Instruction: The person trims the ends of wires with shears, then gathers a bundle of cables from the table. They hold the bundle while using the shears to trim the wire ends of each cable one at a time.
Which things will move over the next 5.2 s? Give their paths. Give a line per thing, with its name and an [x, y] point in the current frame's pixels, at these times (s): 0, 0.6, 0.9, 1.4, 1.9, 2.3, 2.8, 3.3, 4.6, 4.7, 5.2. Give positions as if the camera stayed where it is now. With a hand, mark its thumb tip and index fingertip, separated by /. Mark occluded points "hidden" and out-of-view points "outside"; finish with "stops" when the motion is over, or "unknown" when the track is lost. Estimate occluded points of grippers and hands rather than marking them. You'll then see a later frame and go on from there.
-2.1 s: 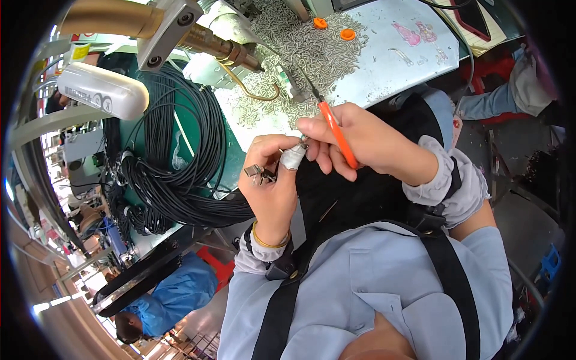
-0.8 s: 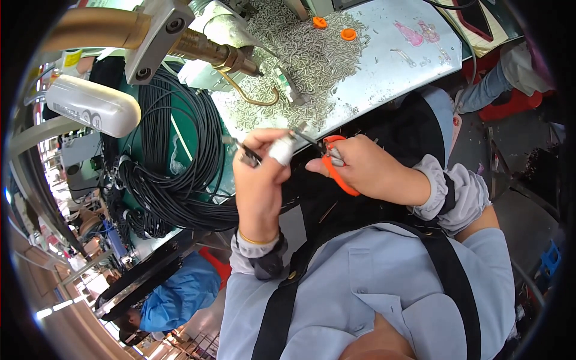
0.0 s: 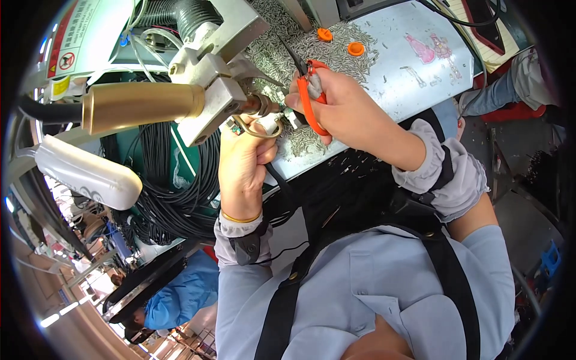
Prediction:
orange-handled shears: [307, 85] [341, 115] [347, 150] [361, 149] [344, 148] [361, 189] [360, 161] [343, 175] [304, 90] [307, 92] [334, 161]
small bunch of black cables: [256, 135] [256, 161] [298, 183] [312, 182] [295, 184] [292, 179] [300, 180] [291, 185] [257, 131] [256, 133] [278, 182]
left hand: [264, 119]/[262, 113] [273, 137]/[273, 131] [312, 176]/[314, 166] [303, 181]/[310, 169] [307, 172]/[306, 164] [309, 178]/[305, 165] [311, 176]/[306, 163] [308, 179]/[301, 163] [268, 121]/[264, 113] [267, 123]/[266, 113] [274, 161]/[295, 147]
right hand: [291, 103]/[299, 102] [316, 128]/[320, 122] [325, 165]/[328, 152] [329, 157]/[341, 168] [317, 162]/[326, 176] [337, 165]/[332, 160] [330, 161]/[329, 158] [328, 194]/[354, 178] [291, 102]/[306, 103] [293, 104]/[307, 106] [325, 146]/[326, 138]

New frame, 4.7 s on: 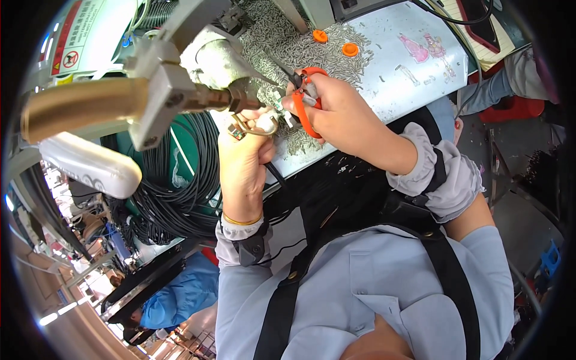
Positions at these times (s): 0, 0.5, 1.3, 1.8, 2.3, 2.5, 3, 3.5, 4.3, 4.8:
orange-handled shears: [302, 92] [328, 158] [337, 142] [341, 193] [339, 186] [341, 165] [337, 176] [340, 124] [301, 86] [341, 126]
small bunch of black cables: [254, 132] [274, 179] [296, 184] [285, 183] [298, 178] [305, 175] [292, 180] [260, 146] [256, 131] [264, 165]
left hand: [264, 122]/[263, 113] [270, 159]/[291, 145] [305, 177]/[299, 167] [301, 181]/[299, 169] [308, 178]/[303, 168] [305, 179]/[302, 170] [295, 187]/[287, 169] [269, 126]/[270, 117] [266, 119]/[262, 114] [284, 152]/[270, 134]
right hand: [289, 104]/[303, 105] [319, 143]/[320, 136] [311, 161]/[325, 174] [330, 173]/[314, 168] [326, 166]/[323, 161] [322, 170]/[323, 157] [323, 190]/[340, 175] [313, 137]/[324, 144] [291, 99]/[298, 101] [321, 130]/[326, 119]

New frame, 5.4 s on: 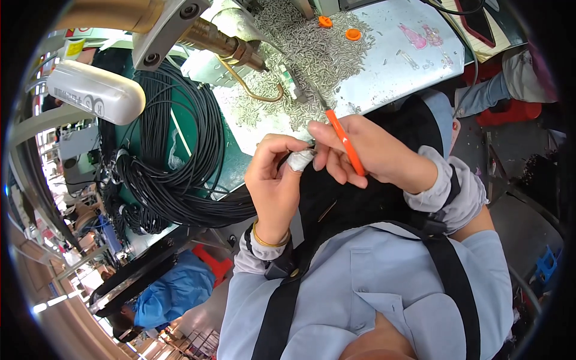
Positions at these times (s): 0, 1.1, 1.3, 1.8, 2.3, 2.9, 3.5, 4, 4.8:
orange-handled shears: [337, 128] [356, 144] [347, 149] [343, 146] [302, 62] [303, 65] [342, 120] [400, 107] [314, 169]
small bunch of black cables: [301, 151] [307, 147] [305, 145] [299, 125] [271, 97] [267, 97] [289, 139] hidden hidden
left hand: [306, 150]/[293, 138] [303, 157]/[300, 142] [304, 158]/[299, 141] [288, 133]/[288, 121] [266, 92]/[265, 87] [267, 96]/[258, 94] [287, 156]/[278, 140] [217, 130]/[194, 120] [182, 104]/[185, 96]
right hand: [319, 146]/[325, 154] [321, 145]/[326, 139] [332, 156]/[349, 150] [329, 158]/[347, 159] [287, 77]/[303, 81] [288, 78]/[299, 80] [306, 131]/[309, 137] [370, 96]/[364, 103] [296, 174]/[298, 172]

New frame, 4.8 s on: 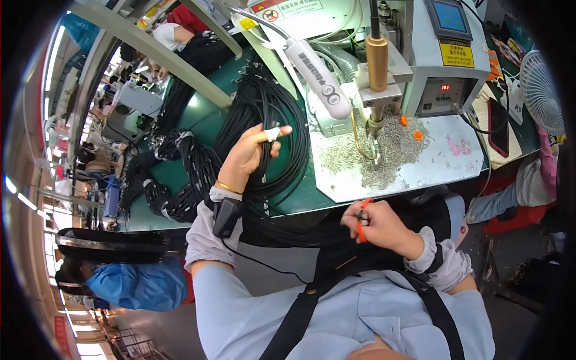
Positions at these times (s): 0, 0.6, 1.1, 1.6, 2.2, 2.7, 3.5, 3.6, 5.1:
orange-handled shears: [362, 219] [321, 219] [283, 177] [279, 167] [260, 248] [313, 244] [371, 230] [377, 228] [445, 209]
large bundle of black cables: [243, 121] [264, 132] [244, 125] [165, 199] [203, 218] [247, 229] [310, 261] [312, 261] [349, 225]
left hand: [277, 128]/[281, 123] [293, 131]/[291, 126] [237, 107]/[251, 108] [102, 207]/[102, 198] [192, 212]/[189, 193] [240, 204]/[237, 183] [340, 239]/[345, 225] [342, 240]/[347, 226] [348, 222]/[351, 214]
right hand: [348, 218]/[348, 218] [310, 223]/[315, 221] [283, 176]/[279, 168] [283, 174]/[283, 160] [261, 262]/[265, 248] [295, 258]/[289, 232] [347, 232]/[351, 210] [350, 231]/[354, 208] [416, 213]/[417, 183]

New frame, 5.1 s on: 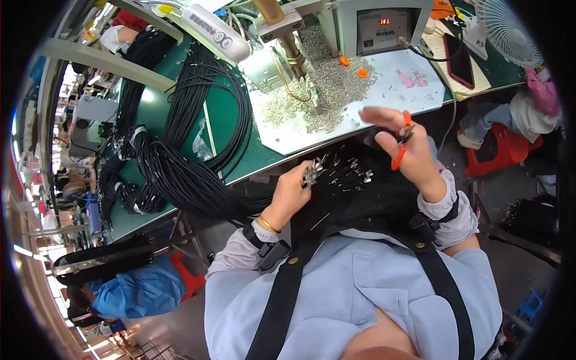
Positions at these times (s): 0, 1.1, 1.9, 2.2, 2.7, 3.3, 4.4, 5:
orange-handled shears: [402, 140] [349, 156] [350, 141] [341, 169] [342, 174] [342, 163] [320, 91] [329, 94]
large bundle of black cables: [308, 178] [297, 155] [308, 169] [301, 157] [294, 167] [284, 159] [279, 109] [278, 112]
left hand: [309, 177]/[310, 168] [317, 163]/[318, 153] [319, 167]/[324, 156] [321, 161]/[320, 156] [318, 169]/[313, 159] [311, 162]/[305, 152] [294, 101]/[293, 100] [299, 108]/[297, 101]
right hand: [370, 150]/[364, 119] [332, 145]/[339, 142] [331, 149]/[343, 169] [332, 164]/[334, 159] [334, 161]/[334, 155] [330, 164]/[343, 164] [315, 96]/[316, 99] [316, 97]/[320, 102]

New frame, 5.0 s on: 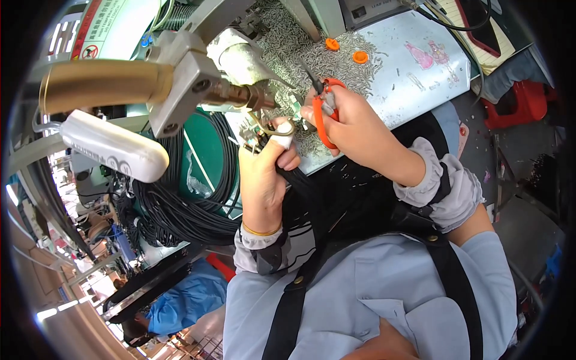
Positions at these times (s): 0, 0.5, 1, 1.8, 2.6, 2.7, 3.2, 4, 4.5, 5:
orange-handled shears: [322, 99] [340, 156] [344, 195] [352, 165] [329, 96] [314, 91] [311, 93] [334, 175] [337, 170] [343, 192]
large bundle of black cables: [263, 141] [271, 185] [281, 183] [280, 185] [267, 133] [265, 130] [262, 135] [296, 185] [279, 185] [286, 198]
left hand: [287, 130]/[284, 118] [300, 182]/[297, 174] [308, 191]/[301, 174] [307, 187]/[305, 173] [282, 122]/[283, 114] [279, 119]/[281, 112] [275, 122]/[275, 114] [325, 188]/[323, 172] [309, 182]/[302, 171] [312, 185]/[302, 171]
right hand: [306, 109]/[313, 110] [319, 161]/[326, 160] [331, 179]/[324, 170] [324, 177]/[330, 175] [310, 111]/[325, 115] [303, 105]/[316, 106] [310, 108]/[306, 104] [326, 171]/[335, 168] [316, 174]/[321, 175] [333, 182]/[325, 173]

